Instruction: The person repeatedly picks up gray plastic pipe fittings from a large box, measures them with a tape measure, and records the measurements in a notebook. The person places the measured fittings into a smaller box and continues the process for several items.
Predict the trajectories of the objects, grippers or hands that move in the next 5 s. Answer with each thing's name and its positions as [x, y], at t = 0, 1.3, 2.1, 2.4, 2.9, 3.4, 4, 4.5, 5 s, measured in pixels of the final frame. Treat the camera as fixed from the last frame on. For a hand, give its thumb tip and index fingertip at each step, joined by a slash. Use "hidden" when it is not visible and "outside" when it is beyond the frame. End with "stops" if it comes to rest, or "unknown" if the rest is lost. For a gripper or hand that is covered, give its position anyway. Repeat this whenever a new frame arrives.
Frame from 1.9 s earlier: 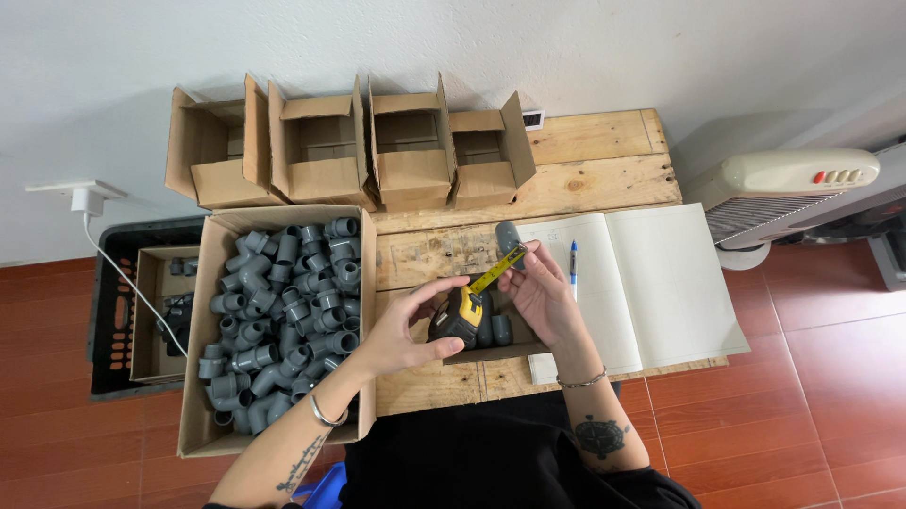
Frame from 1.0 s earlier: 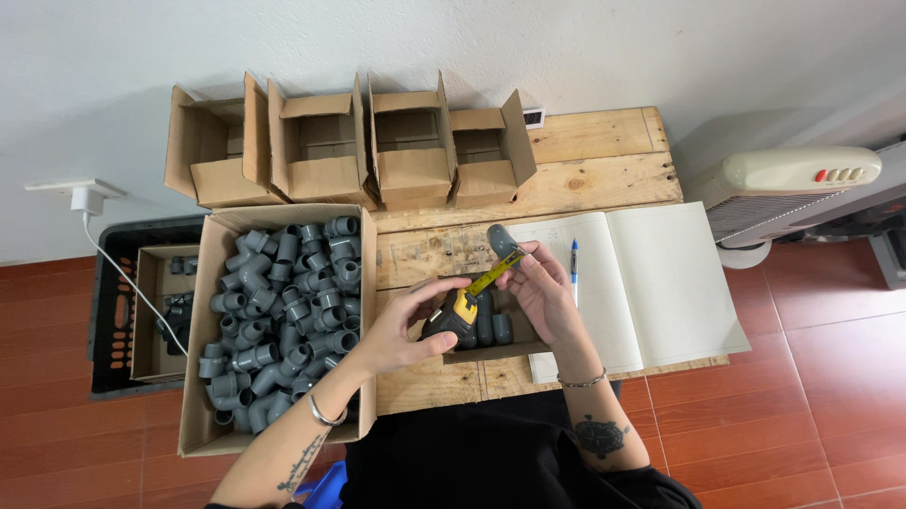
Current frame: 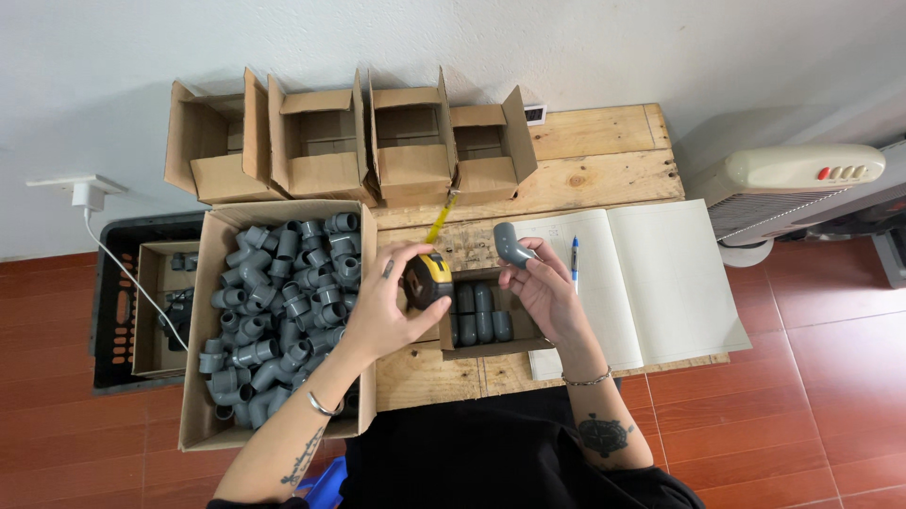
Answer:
yellow and black tape measure: [428, 280] hidden [404, 285] stops
gray plastic elbow fitting: [511, 246] [508, 291] [496, 291] stops
blue and white pen: [575, 263] [575, 263] [575, 263] [575, 263] [572, 259] [640, 249] [592, 253] [591, 253] [580, 278]
left hand: [449, 307]/[432, 249] [437, 284]/[448, 261] [456, 314]/[452, 300] stops
right hand: [531, 260]/[520, 248] [515, 296]/[508, 274] [491, 291]/[505, 285] [500, 290]/[505, 286] [570, 261]/[579, 244] [612, 239]/[613, 221] [565, 237]/[562, 241] [566, 238]/[562, 240] [579, 258]/[575, 247]

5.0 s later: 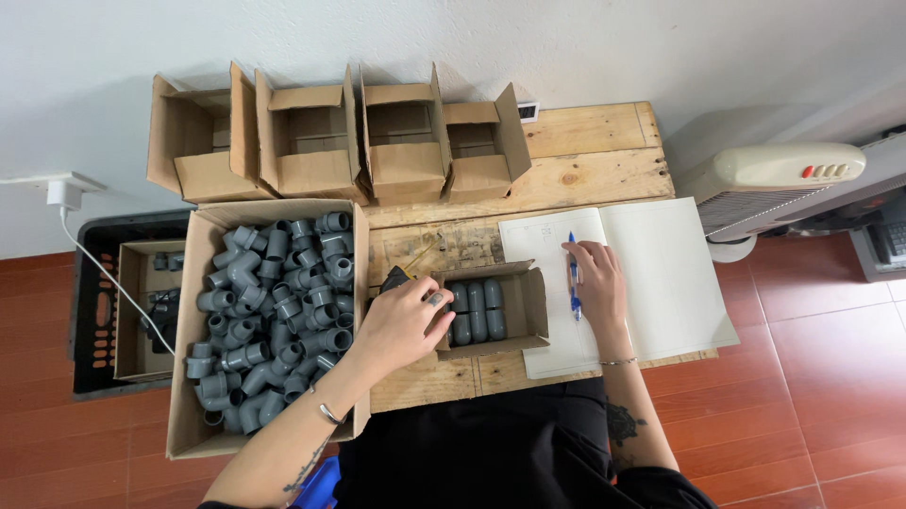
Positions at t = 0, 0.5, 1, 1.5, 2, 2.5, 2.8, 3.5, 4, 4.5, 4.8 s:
yellow and black tape measure: [395, 281] [395, 281] [395, 281] [395, 281] [395, 281] [395, 281] [399, 283] [409, 287] [445, 279] [456, 311] [457, 311]
gray plastic elbow fitting: hidden hidden hidden hidden [255, 254] [454, 308] [473, 280] [506, 267] [509, 255] [512, 248] [516, 250]
left hand: [449, 313]/[444, 302] [451, 315]/[446, 301] [448, 309]/[447, 297] [290, 247]/[283, 245] [265, 271]/[250, 251] [450, 318]/[457, 293] [451, 298]/[464, 278] [415, 316]/[408, 281] [462, 303]/[449, 251] [463, 334]/[467, 288] [465, 339]/[468, 290]
right hand: [572, 256]/[568, 245] [583, 271]/[566, 261] [569, 271]/[554, 264] [544, 281]/[528, 279] [527, 286]/[512, 285] [474, 307]/[461, 276] [473, 302]/[462, 269] [502, 280]/[506, 250] [505, 265]/[510, 236] [504, 262]/[517, 233] [505, 263]/[522, 235]

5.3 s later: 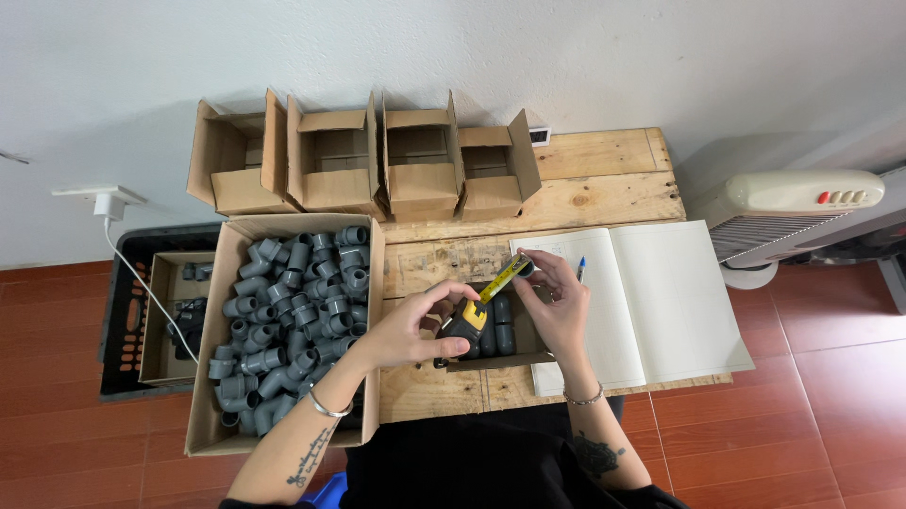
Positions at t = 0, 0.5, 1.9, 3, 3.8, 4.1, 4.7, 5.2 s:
right hand: [511, 280]/[527, 253] [513, 280]/[527, 254] [526, 271]/[528, 251] [546, 262]/[537, 251] [544, 261]/[532, 254] [543, 261]/[532, 254] [532, 268]/[535, 260] [527, 276]/[514, 255]

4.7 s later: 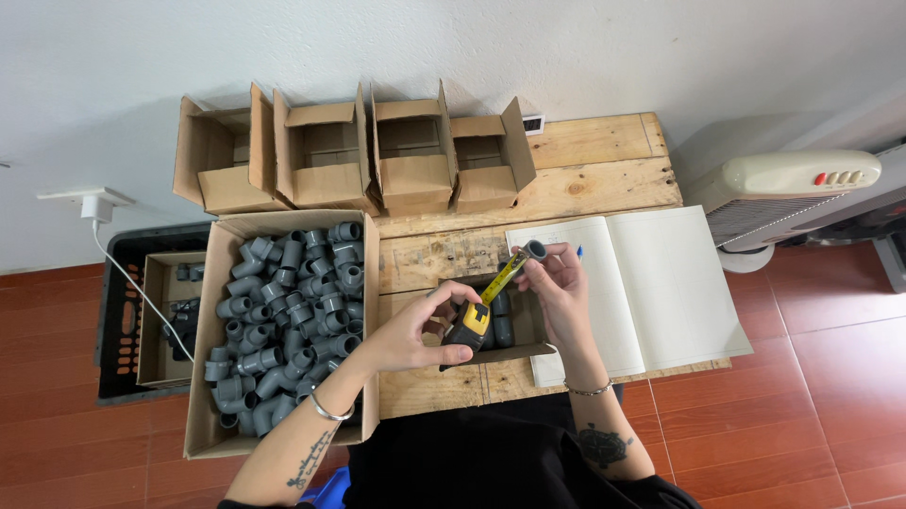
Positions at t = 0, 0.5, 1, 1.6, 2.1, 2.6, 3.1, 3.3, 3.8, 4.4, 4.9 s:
gray plastic elbow fitting: [529, 256] [508, 262] [508, 264] [507, 264] [513, 257] [510, 256] [512, 255] [512, 256] [515, 256] [522, 262] [522, 262]
left hand: [474, 358]/[476, 303] [478, 360]/[477, 304] [481, 361]/[480, 307] [480, 360]/[486, 304] [484, 357]/[484, 289] [489, 359]/[486, 290] [490, 358]/[486, 289] [490, 359]/[487, 290] [489, 358]/[487, 289] [492, 370]/[497, 301] [491, 369]/[496, 299]
right hand: [531, 259]/[534, 251] [526, 267]/[512, 247] [525, 266]/[513, 248] [525, 266]/[512, 249] [520, 269]/[516, 250] [512, 271]/[517, 251] [514, 270]/[518, 252] [514, 271]/[518, 252] [519, 268]/[519, 251] [548, 255]/[519, 259] [546, 255]/[517, 259]

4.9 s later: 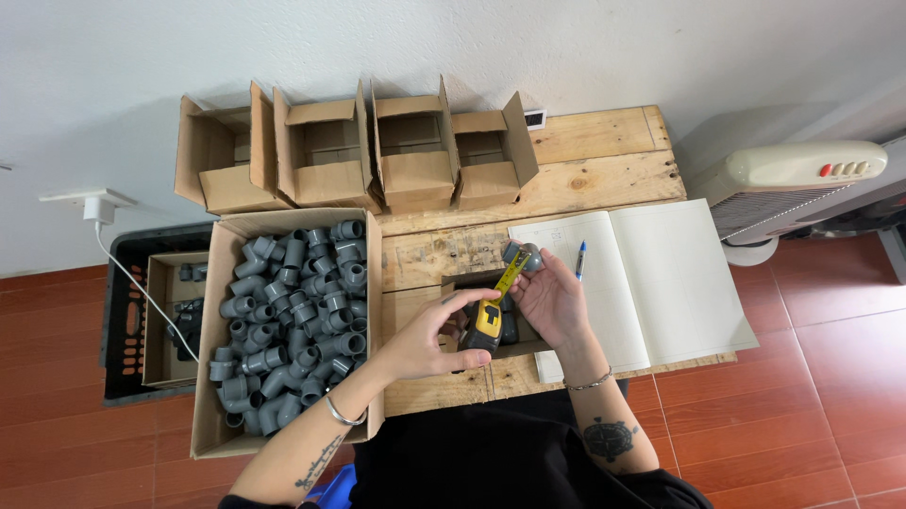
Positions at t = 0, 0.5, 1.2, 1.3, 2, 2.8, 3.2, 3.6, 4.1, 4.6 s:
yellow and black tape measure: [484, 327] [484, 326] [483, 322] [483, 322] [484, 324] [477, 315] [424, 276] [421, 298] [417, 291] [412, 282]
gray plastic elbow fitting: [524, 257] [524, 258] [517, 251] [517, 251] [515, 252] [518, 251] [533, 270] [522, 286] [531, 297] [524, 319]
left hand: [494, 365]/[498, 295] [495, 365]/[498, 296] [493, 359]/[495, 290] [494, 360]/[496, 290] [493, 361]/[496, 293] [487, 356]/[489, 287] [445, 296]/[433, 238] [431, 322]/[425, 275] [462, 288]/[462, 265] [467, 305]/[469, 278]
right hand: [547, 250]/[519, 254] [547, 250]/[519, 256] [539, 256]/[528, 256] [538, 257]/[529, 256] [536, 258]/[529, 257] [538, 257]/[528, 257] [553, 259]/[527, 245] [533, 283]/[528, 264] [531, 298]/[536, 282] [529, 320]/[530, 320]

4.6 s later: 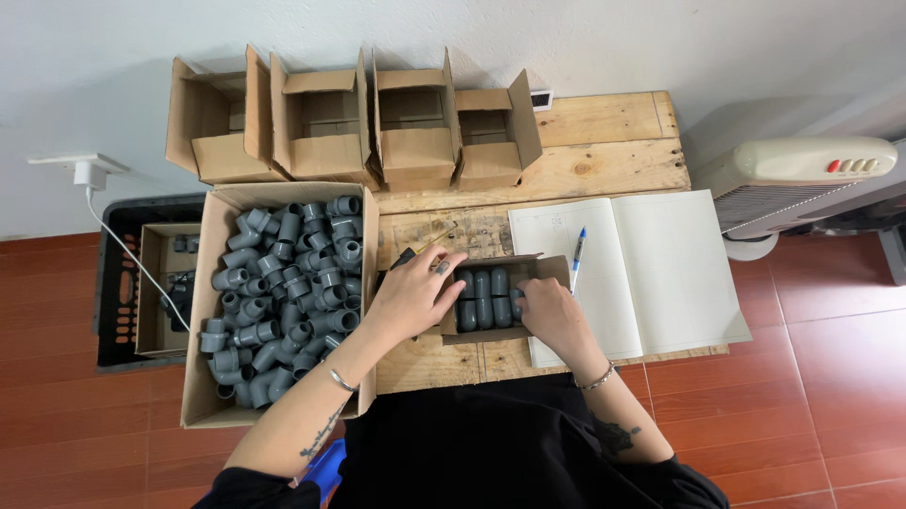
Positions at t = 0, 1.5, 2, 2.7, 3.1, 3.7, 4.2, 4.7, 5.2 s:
blue and white pen: [578, 259] [576, 275] [629, 224] [599, 224] [613, 228] [585, 275] [572, 268] stops
left hand: [461, 285]/[464, 259] [463, 285]/[467, 258] [464, 286]/[470, 258] [463, 284]/[467, 257] [463, 284]/[468, 256] [462, 289]/[468, 259] [461, 287]/[465, 260] [383, 261]/[389, 230] [312, 302]/[314, 286]
right hand: [523, 304]/[524, 304] [581, 240]/[578, 232] [598, 219]/[579, 218] [570, 219]/[571, 224] [580, 222]/[578, 225] [590, 259]/[577, 255] [575, 260]/[553, 251] [533, 270]/[512, 271] [526, 269]/[506, 270]

